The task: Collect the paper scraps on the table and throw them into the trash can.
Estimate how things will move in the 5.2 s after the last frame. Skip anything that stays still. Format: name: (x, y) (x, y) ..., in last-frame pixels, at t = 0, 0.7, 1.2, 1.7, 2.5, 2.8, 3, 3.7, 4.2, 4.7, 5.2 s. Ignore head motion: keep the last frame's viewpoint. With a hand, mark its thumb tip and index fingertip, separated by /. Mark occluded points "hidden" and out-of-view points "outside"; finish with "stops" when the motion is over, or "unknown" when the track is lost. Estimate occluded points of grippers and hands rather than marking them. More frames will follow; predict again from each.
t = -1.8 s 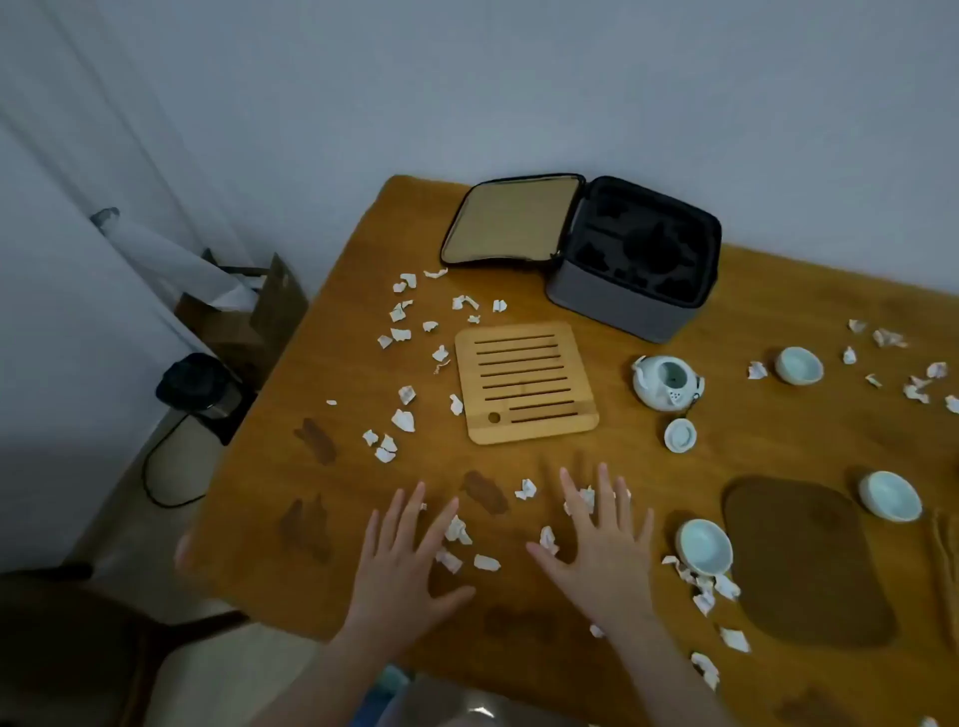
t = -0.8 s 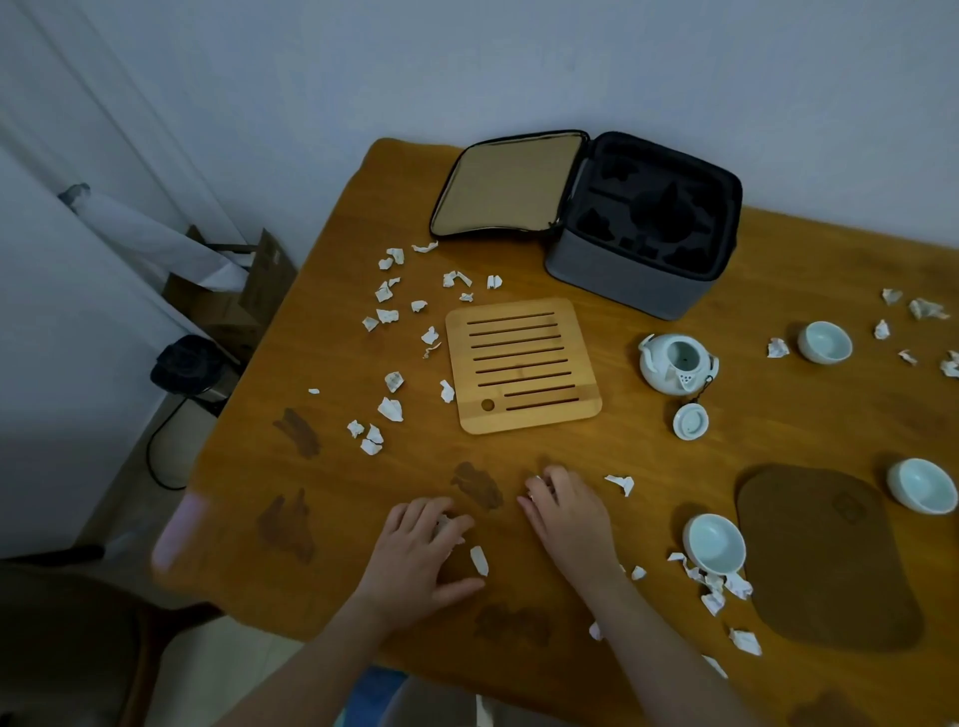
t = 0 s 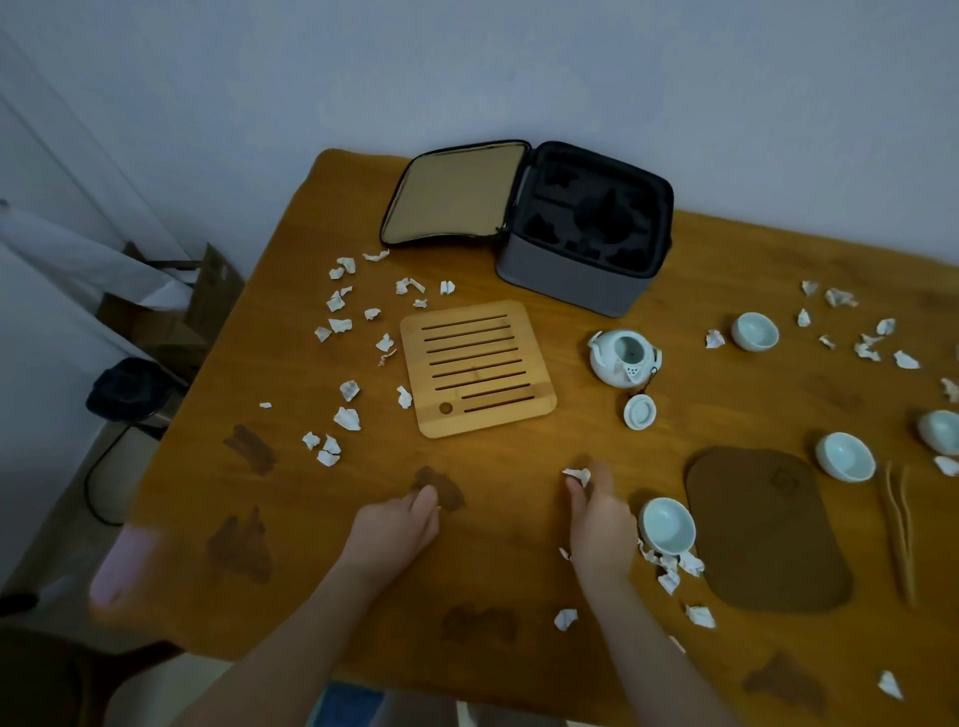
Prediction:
bunch of white paper scraps: (408, 526) (380, 507) (385, 512) (425, 541) (337, 483) (313, 468) (270, 445) hidden hidden hidden hidden
left hand: (434, 526)/(425, 526) (398, 461)/(386, 480) (412, 461)/(412, 485) (412, 482)/(443, 467) (357, 441)/(385, 437) (319, 416)/(336, 429) (266, 397)/(279, 423) (286, 398)/(262, 391) (322, 362)/(304, 355) (296, 389)/(280, 386) (311, 354)/(300, 358)
right hand: (573, 476)/(598, 460) (419, 458)/(411, 481) (365, 489)/(369, 501) (393, 511)/(399, 516) (314, 428)/(325, 403) (323, 416)/(331, 393) (310, 453)/(337, 398) (324, 365)/(360, 319) (330, 320)/(355, 281) (362, 294)/(392, 264) (337, 274)/(354, 245)

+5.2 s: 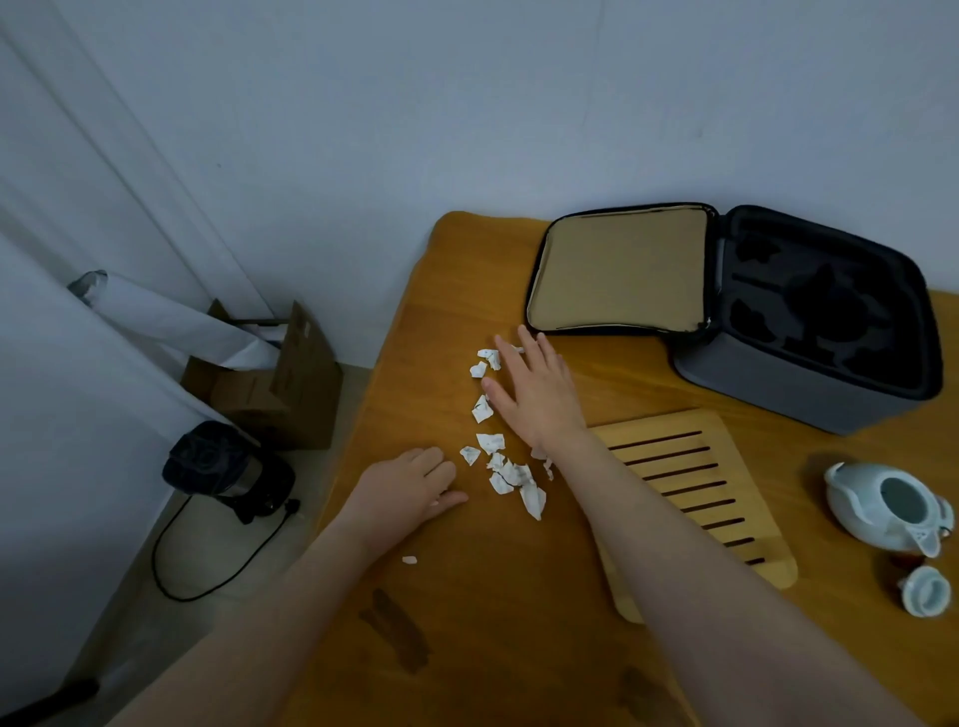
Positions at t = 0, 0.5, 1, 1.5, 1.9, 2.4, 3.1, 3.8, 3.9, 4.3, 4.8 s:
bunch of white paper scraps: hidden (395, 500) (386, 532) (430, 481) (445, 473) (444, 471) (434, 438) (469, 438) (466, 440) (512, 523) (608, 592)
left hand: (466, 489)/(443, 486) (422, 487)/(389, 493) (416, 575)/(409, 482) (436, 505)/(416, 476) (470, 478)/(441, 444) (455, 466)/(443, 456) (447, 420)/(432, 443) (473, 421)/(455, 428) (468, 423)/(455, 437) (516, 474)/(515, 448) (579, 525)/(623, 523)
right hand: (486, 375)/(500, 335) (467, 419)/(468, 403) (470, 449)/(497, 397) (440, 454)/(462, 402) (461, 437)/(472, 410) (471, 431)/(486, 442) (520, 436)/(520, 472) (582, 456)/(579, 476) (589, 461)/(586, 479) (596, 481)/(594, 491) (629, 520)/(623, 554)

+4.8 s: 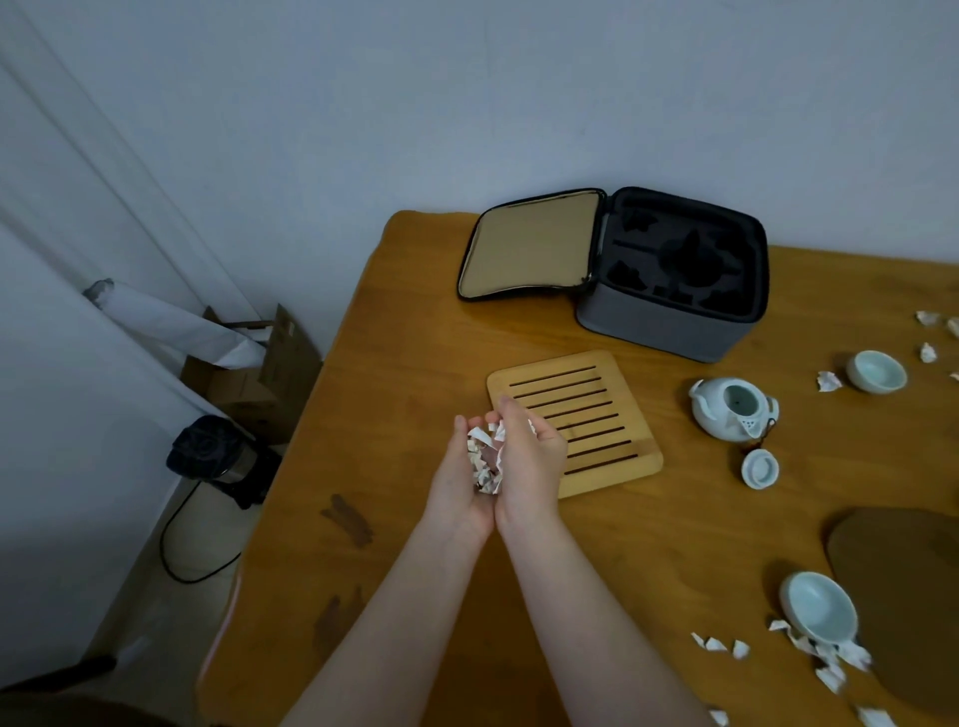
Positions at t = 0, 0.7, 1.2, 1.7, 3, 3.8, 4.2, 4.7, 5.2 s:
bunch of white paper scraps: (485, 456) (615, 510) (676, 573) (737, 599) (686, 689) (638, 676) (634, 667) (637, 672) (707, 660)
left hand: (470, 417)/(507, 418) (594, 470)/(634, 470) (723, 539)/(769, 529) (776, 574)/(814, 585) (661, 636)/(679, 651) (613, 614)/(631, 638) (610, 605)/(626, 631) (613, 612)/(629, 638) (671, 599)/(703, 636)
right hand: (492, 399)/(481, 415) (600, 468)/(592, 462) (742, 525)/(674, 489) (779, 569)/(769, 501) outside/(814, 651) (677, 721)/(694, 618) (693, 637)/(685, 600) (667, 614)/(693, 632) (766, 574)/(781, 609)

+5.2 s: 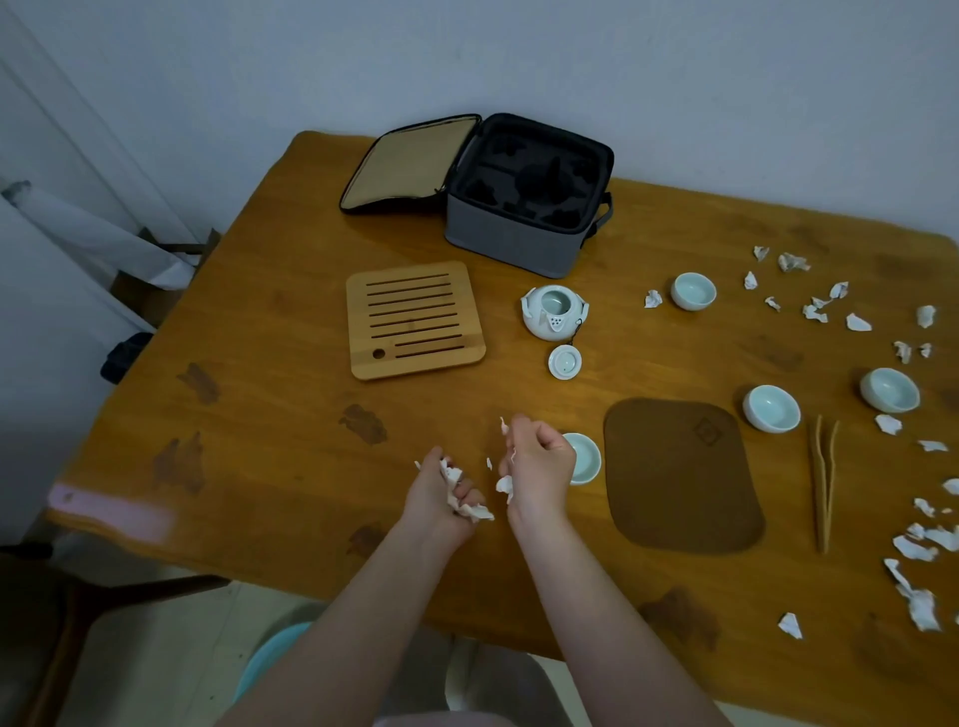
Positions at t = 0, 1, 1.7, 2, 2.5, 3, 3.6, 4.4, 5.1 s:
bunch of white paper scraps: (458, 489) (493, 478) (484, 460) (461, 444) (478, 440) (465, 447) (446, 406) (407, 473) (440, 447)
left hand: (445, 446)/(453, 467) (513, 451)/(544, 455) (487, 441)/(508, 447) (462, 424)/(466, 448) (481, 433)/(489, 404) (472, 436)/(468, 430) (461, 400)/(449, 424) (388, 469)/(419, 441) (462, 420)/(460, 446)
right hand: (515, 424)/(511, 444) (518, 438)/(488, 433) (504, 447)/(494, 424) (526, 491)/(523, 471) (513, 508)/(507, 493) (478, 471)/(485, 463) (507, 444)/(502, 442) (483, 435)/(474, 432) (496, 450)/(489, 449)

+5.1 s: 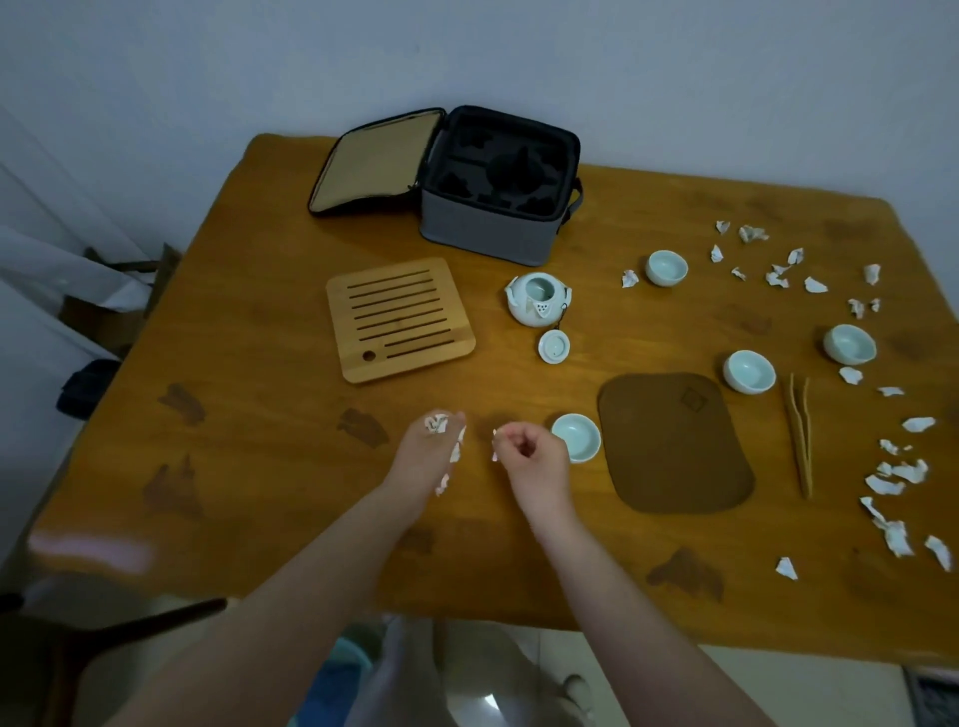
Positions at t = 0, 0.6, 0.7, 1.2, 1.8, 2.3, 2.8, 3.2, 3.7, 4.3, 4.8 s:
bunch of white paper scraps: (445, 439) (627, 576) (636, 589) (653, 626) outside outside (559, 720) outside (547, 691) outside outside
green trash can: hidden (725, 671) (725, 671) (725, 671) (725, 671) (641, 614) (613, 631) (548, 646) (560, 662) stops
left hand: (463, 410)/(464, 436) (619, 519)/(615, 536) (626, 531)/(625, 546) (622, 552)/(617, 558) (658, 664)/(659, 700) (602, 681)/(597, 711) (564, 673)/(557, 699) (509, 695)/(514, 724) (533, 661)/(523, 662) (498, 706)/(496, 684) (522, 651)/(526, 622)
right hand: (499, 437)/(492, 437) (630, 567)/(609, 546) (647, 589)/(623, 558) (685, 700)/(660, 673) (657, 656)/(639, 646) (610, 667)/(612, 648) (568, 667)/(573, 669) (524, 704)/(518, 701) (550, 623)/(540, 627) (512, 680)/(499, 684) (608, 647)/(575, 617)

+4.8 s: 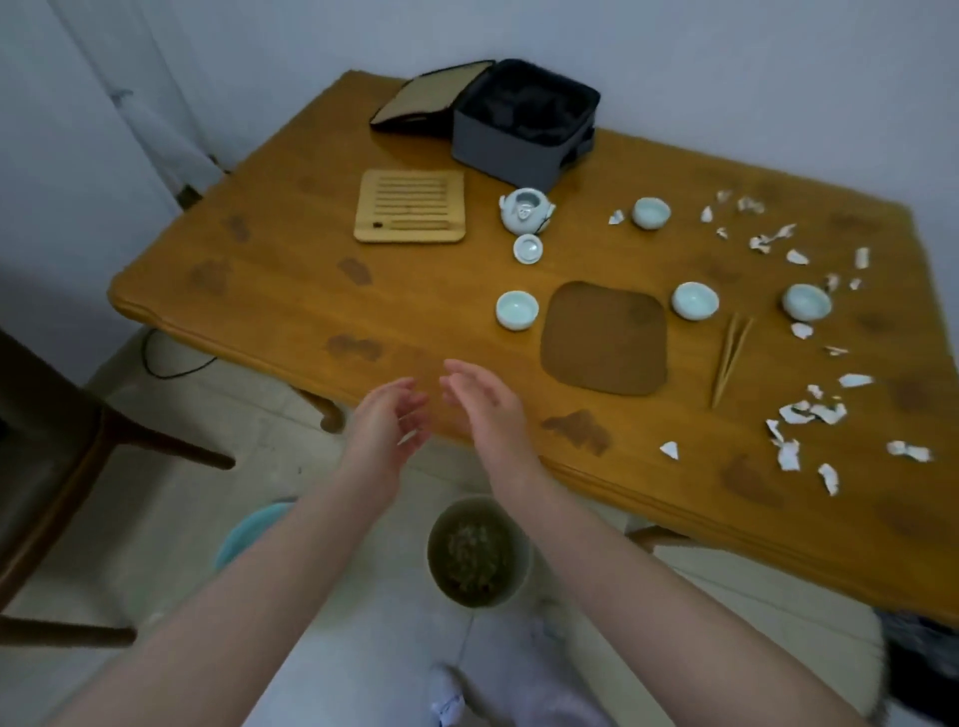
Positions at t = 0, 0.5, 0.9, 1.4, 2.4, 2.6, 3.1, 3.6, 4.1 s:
handful of torn white paper: (799, 424) (799, 424) (799, 424) (799, 424) (803, 418) (813, 418) (823, 423) (830, 410) (802, 370)
left hand: (403, 393)/(414, 381) (667, 450)/(679, 431) (675, 443)/(679, 443) (723, 418)/(727, 412) (850, 449)/(824, 386) (871, 441)/(840, 377) (894, 434)/(842, 376) (883, 410)/(829, 349) (833, 369)/(790, 319)
right hand: (454, 372)/(442, 361) (713, 379)/(706, 358) (767, 391)/(757, 371) (801, 450)/(809, 407) (879, 406)/(869, 373) (910, 424)/(894, 398) (872, 414)/(855, 397) (877, 353)/(854, 335) (844, 355)/(818, 335)

